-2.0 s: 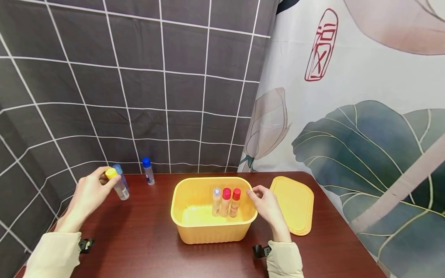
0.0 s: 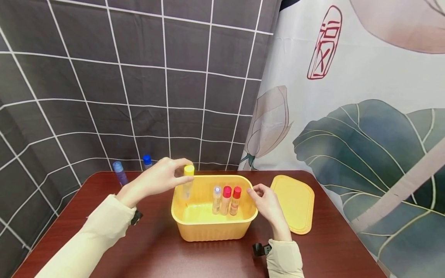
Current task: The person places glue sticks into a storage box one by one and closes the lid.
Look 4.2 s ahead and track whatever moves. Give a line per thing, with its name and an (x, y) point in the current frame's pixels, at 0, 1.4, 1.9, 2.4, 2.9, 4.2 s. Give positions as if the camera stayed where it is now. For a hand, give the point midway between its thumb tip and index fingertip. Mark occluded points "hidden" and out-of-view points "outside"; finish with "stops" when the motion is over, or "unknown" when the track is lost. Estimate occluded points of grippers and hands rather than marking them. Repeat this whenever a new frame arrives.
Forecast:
glue stick with yellow cap: (188, 182) (205, 200) stops
left hand: (195, 176) (211, 196) (212, 196) (212, 195) (214, 194) (159, 181)

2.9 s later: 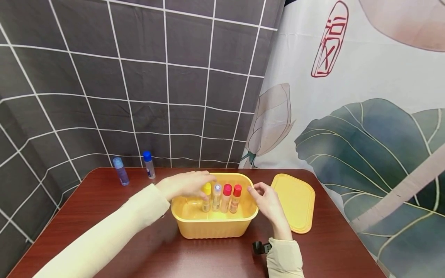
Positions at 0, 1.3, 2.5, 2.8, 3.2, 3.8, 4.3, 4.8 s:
left hand: (215, 192) (160, 178) (123, 164) (121, 158) (119, 158) (117, 163) (117, 163) (117, 155)

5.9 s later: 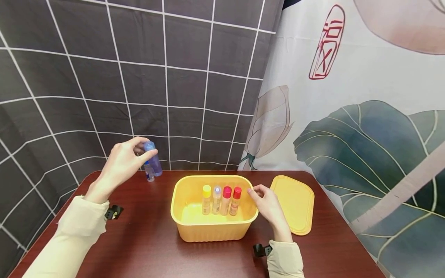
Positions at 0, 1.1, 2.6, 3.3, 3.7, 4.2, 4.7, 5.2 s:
glue stick with light blue cap: (154, 159) (190, 183) (197, 200) stops
left hand: (155, 148) (197, 176) (202, 196) (203, 195) (202, 190) (187, 176) (166, 168) (157, 161)

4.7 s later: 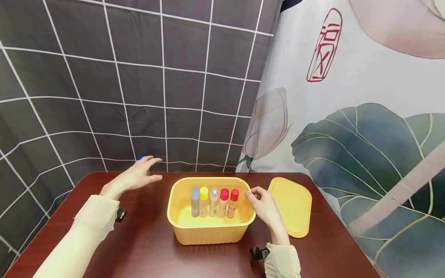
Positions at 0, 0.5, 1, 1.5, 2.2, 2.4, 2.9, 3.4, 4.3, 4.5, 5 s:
glue stick with dark blue cap: (142, 158) (142, 158) (147, 170) (148, 170) (147, 171) (145, 170) (146, 166) (159, 165) (182, 176) (183, 184) (184, 193)
left hand: (163, 170) (154, 163) (150, 158) (148, 158) (146, 163) (145, 164) (147, 158) (163, 158) (188, 173) (190, 180) (192, 190)

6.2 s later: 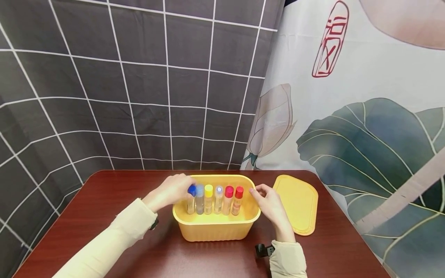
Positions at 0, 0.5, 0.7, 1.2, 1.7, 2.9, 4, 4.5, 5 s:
left hand: (197, 195) (198, 193) (200, 192) (196, 187) (187, 183) (181, 193) stops
right hand: (254, 192) (254, 191) (254, 191) (254, 192) (254, 191) (254, 191) (282, 186) (304, 197) (306, 201)

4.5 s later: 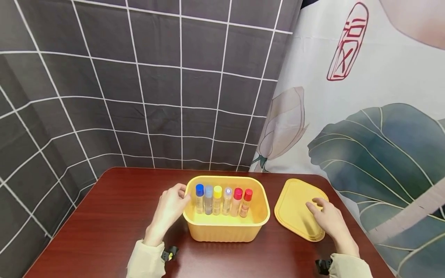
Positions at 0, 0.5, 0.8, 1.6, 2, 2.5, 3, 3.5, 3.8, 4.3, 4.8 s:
yellow plastic box lid: (302, 208) (302, 208) (303, 209) (304, 205) (303, 205) (307, 204) (302, 201) (303, 185) (303, 175) (292, 166) (265, 164)
right hand: (314, 203) (316, 206) (317, 208) (322, 213) (323, 214) (326, 215) (321, 206) (320, 191) (320, 183) (308, 179) (286, 184)

